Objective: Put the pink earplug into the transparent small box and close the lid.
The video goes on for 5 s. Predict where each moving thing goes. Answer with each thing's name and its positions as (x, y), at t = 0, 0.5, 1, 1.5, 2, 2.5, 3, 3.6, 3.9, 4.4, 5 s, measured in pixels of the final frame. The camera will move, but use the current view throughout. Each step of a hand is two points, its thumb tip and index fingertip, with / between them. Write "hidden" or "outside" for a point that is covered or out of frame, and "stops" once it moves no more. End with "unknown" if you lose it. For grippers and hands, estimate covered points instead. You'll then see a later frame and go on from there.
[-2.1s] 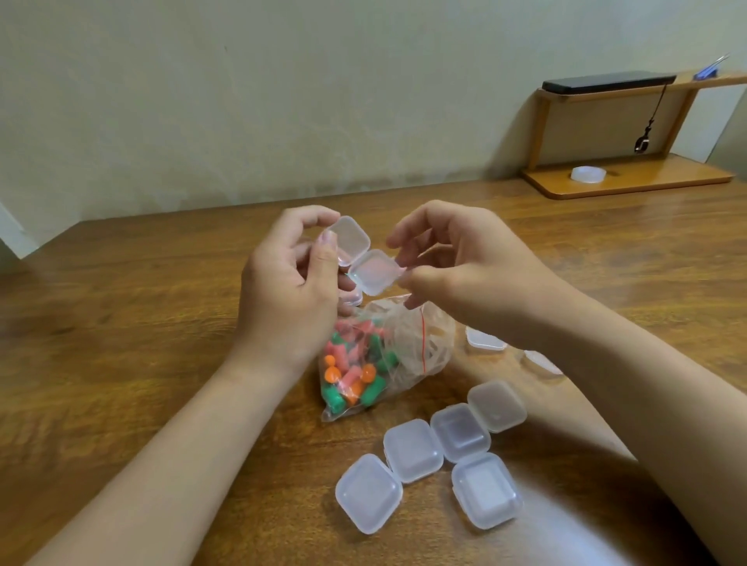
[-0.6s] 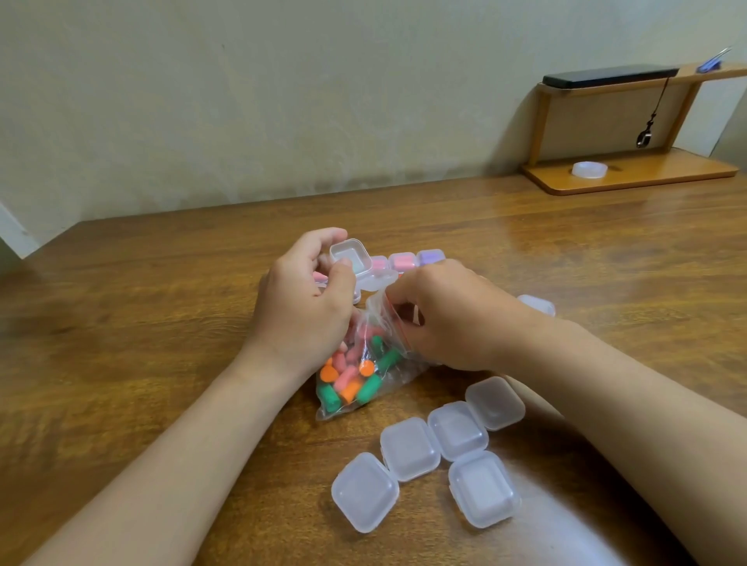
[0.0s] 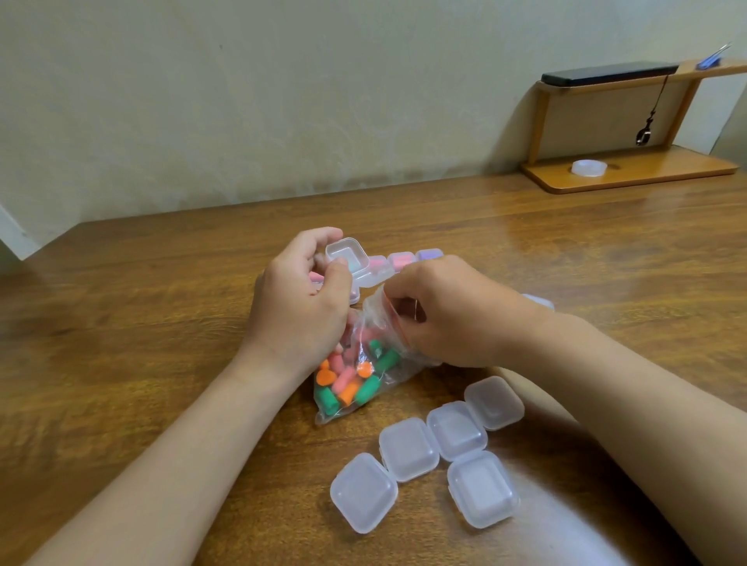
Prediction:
small transparent hinged box: (358, 264) (357, 262) (372, 259) (374, 260) (367, 257) (363, 264) (365, 269) (364, 269) (359, 265) (356, 257) (365, 267)
pink foam earplug: hidden (409, 289) (395, 261) (392, 266) (382, 259) (371, 263) (375, 269) (374, 268) (366, 265) (365, 262) (375, 274)
pink foam earplug: hidden hidden hidden hidden hidden hidden hidden hidden (407, 309) (416, 247) (424, 229)
clear zip bag of colorful earplugs: (370, 356) (380, 350) (380, 350) (380, 350) (380, 350) (380, 350) (380, 350) (375, 352) (379, 348) (385, 330) (400, 322)
left hand: (332, 259)/(341, 230) (329, 256)/(336, 227) (376, 265)/(353, 230) (381, 271)/(353, 236) (385, 261)/(342, 224) (372, 264)/(336, 230) (374, 268)/(339, 238) (372, 269)/(339, 238) (365, 266)/(332, 235) (364, 263)/(338, 237) (376, 272)/(350, 247)
right hand: (397, 310)/(404, 328) (407, 281)/(428, 290) (398, 258)/(411, 269) (402, 274)/(401, 281) (411, 273)/(389, 279) (428, 293)/(425, 293) (407, 325)/(392, 330) (409, 315)/(396, 321) (415, 300)/(408, 300) (435, 247)/(430, 246) (424, 223)/(436, 222)

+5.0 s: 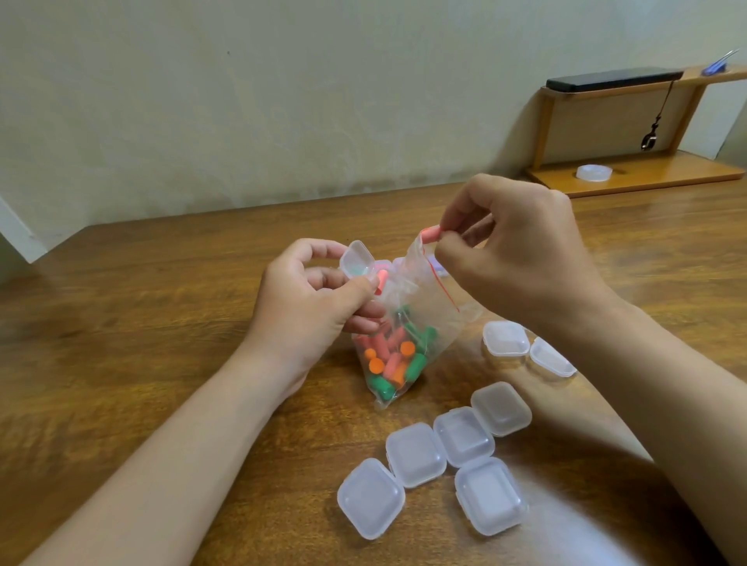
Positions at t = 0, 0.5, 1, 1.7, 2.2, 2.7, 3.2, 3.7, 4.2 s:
small transparent hinged box: (371, 272) (374, 274) (368, 266) (374, 262) (391, 268) (390, 271) (405, 262) (390, 293) (384, 292)
pink foam earplug: (431, 235) (402, 272) (393, 286) (389, 273) hidden hidden hidden hidden hidden
clear zip bag of colorful earplugs: (407, 327) (412, 357) stops
left hand: (382, 277)/(357, 252) (384, 277)/(359, 259) (376, 272)/(361, 259) (368, 257)/(369, 249) (388, 286)/(395, 258) (386, 280)/(390, 250) (376, 290)/(372, 280) (347, 317)/(376, 323) (347, 319)/(376, 325)
right hand: (431, 229)/(442, 227) (417, 268)/(403, 264) (407, 279)/(381, 274) (399, 274)/(393, 225) (391, 267)/(386, 250) (393, 271)/(382, 259) (411, 257)/(406, 250) (395, 287)/(388, 275) (402, 290)/(383, 280)

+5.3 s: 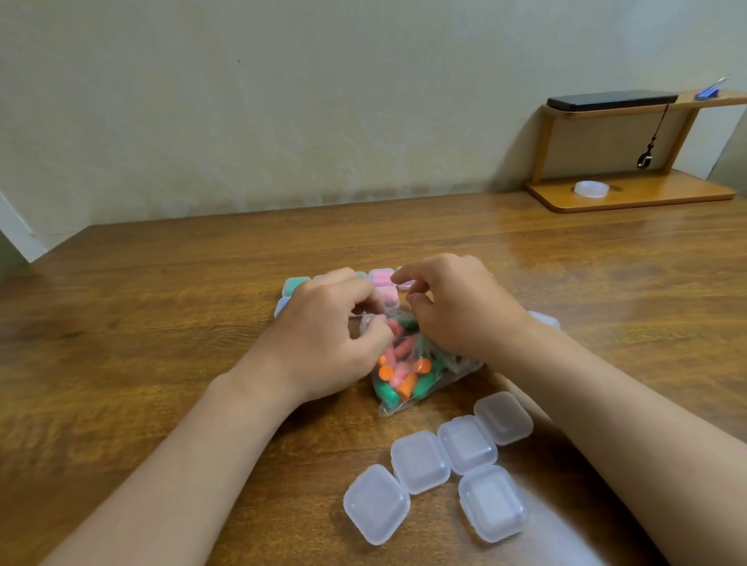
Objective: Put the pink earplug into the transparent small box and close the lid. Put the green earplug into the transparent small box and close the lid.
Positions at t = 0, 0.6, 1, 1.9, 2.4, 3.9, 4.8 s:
small transparent hinged box: (509, 358) (509, 358) (509, 358) (515, 345) (428, 279) (391, 283) (401, 292)
clear zip bag of colorful earplugs: (417, 364) (417, 364) (417, 364) (417, 364) (417, 364) (417, 364) (395, 379)
left hand: (381, 320)/(382, 320) (419, 383)/(400, 344) (429, 356)/(404, 333) (519, 356)/(531, 333) (440, 283)/(422, 251) (378, 280)/(378, 240) (404, 336)/(388, 242)
right hand: (413, 291)/(386, 272) (427, 280)/(399, 271) (446, 271)/(420, 270) (503, 240)/(483, 252) (449, 287)/(421, 267) (456, 324)/(459, 314) (439, 360)/(429, 369)

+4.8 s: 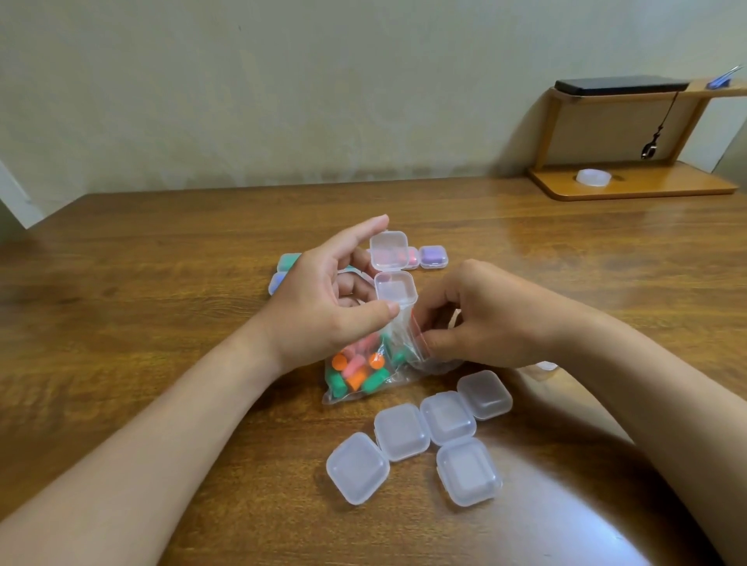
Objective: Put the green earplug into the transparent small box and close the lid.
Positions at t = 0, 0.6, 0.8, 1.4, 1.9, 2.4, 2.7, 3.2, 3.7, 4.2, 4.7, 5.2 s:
small transparent hinged box: (392, 270) (396, 275) (394, 275) (393, 276) (388, 277) (383, 274) (380, 270) (378, 272) (376, 270) (379, 266) (382, 262) (381, 258)
green foam earplug: hidden (426, 279) (404, 282) (395, 289) (396, 293) (391, 286) (388, 281) (386, 283) (385, 281) (388, 278) (392, 275) (390, 269)
green foam earplug: hidden hidden hidden hidden hidden hidden hidden hidden hidden (422, 269) (394, 284) (393, 282)
left hand: (393, 313)/(383, 221) (398, 316)/(392, 223) (403, 320)/(396, 226) (403, 318)/(400, 227) (391, 293)/(393, 235) (380, 282)/(387, 232) (373, 279)/(378, 229) (375, 280)/(380, 228) (376, 279)/(378, 228) (385, 276)/(383, 221) (384, 269)/(385, 216) (383, 268)/(381, 213)
right hand: (427, 339)/(416, 346) (435, 273)/(417, 271) (416, 284)/(402, 272) (404, 292)/(398, 269) (430, 278)/(413, 263) (433, 314)/(449, 332) (417, 328)/(410, 341) (393, 338)/(390, 338) (423, 322)/(411, 330) (429, 262)/(418, 261) (408, 280)/(398, 264) (411, 274)/(396, 256)

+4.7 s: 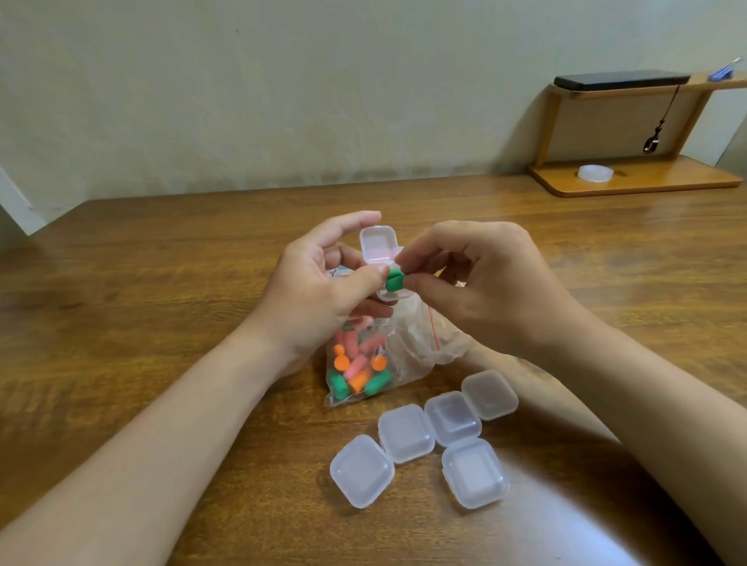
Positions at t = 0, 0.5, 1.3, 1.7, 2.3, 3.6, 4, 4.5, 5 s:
small transparent hinged box: (383, 261) (382, 257) (377, 250) (382, 249) (393, 252) (398, 262) (396, 262) (399, 267) (421, 279)
green foam earplug: (396, 284) (395, 282) (390, 272) (393, 271) (395, 259) (399, 266) (400, 267) (398, 270) (421, 281)
left hand: (385, 269)/(385, 215) (384, 267)/(381, 212) (383, 265)/(372, 209) (384, 265)/(378, 208) (387, 277)/(397, 232) (385, 274)/(392, 251) (387, 271)/(392, 250) (390, 278)/(394, 253) (362, 286)/(385, 281)
right hand: (410, 280)/(399, 264) (412, 273)/(397, 255) (417, 267)/(408, 247) (409, 278)/(404, 259) (410, 269)/(408, 218) (416, 265)/(402, 247) (416, 265)/(404, 246) (413, 270)/(401, 249) (432, 277)/(427, 263)

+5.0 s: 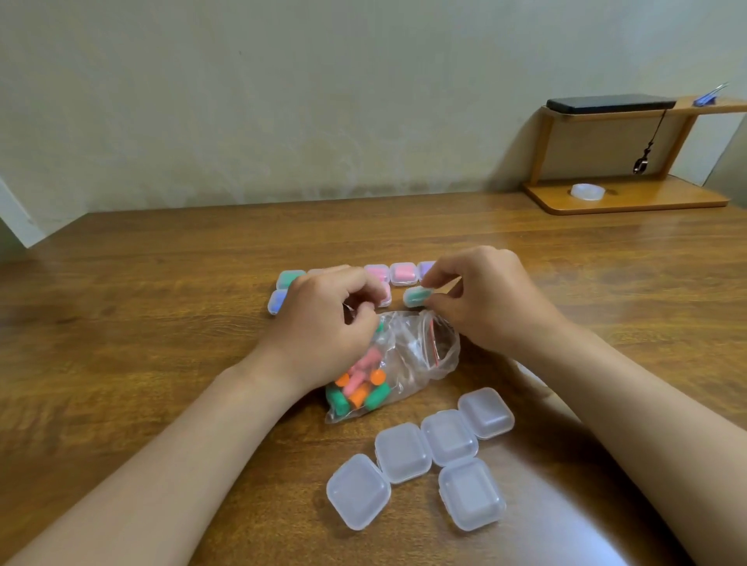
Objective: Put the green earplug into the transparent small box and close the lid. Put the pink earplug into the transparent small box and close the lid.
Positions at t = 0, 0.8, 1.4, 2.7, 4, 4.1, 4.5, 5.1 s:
small transparent hinged box: hidden hidden hidden (524, 325) (421, 285) stops
left hand: (360, 303)/(382, 298) (372, 324)/(401, 320) (375, 327)/(403, 326) (520, 332)/(530, 304) (411, 304)/(411, 276) (406, 300)/(411, 275) (406, 301)/(407, 278) (403, 304)/(402, 289)
right hand: (429, 294)/(423, 280) (439, 289)/(415, 279) (443, 294)/(410, 277) (535, 288)/(520, 270) (436, 315)/(419, 274) (431, 314)/(415, 274) (423, 315)/(409, 272) (428, 313)/(405, 277)

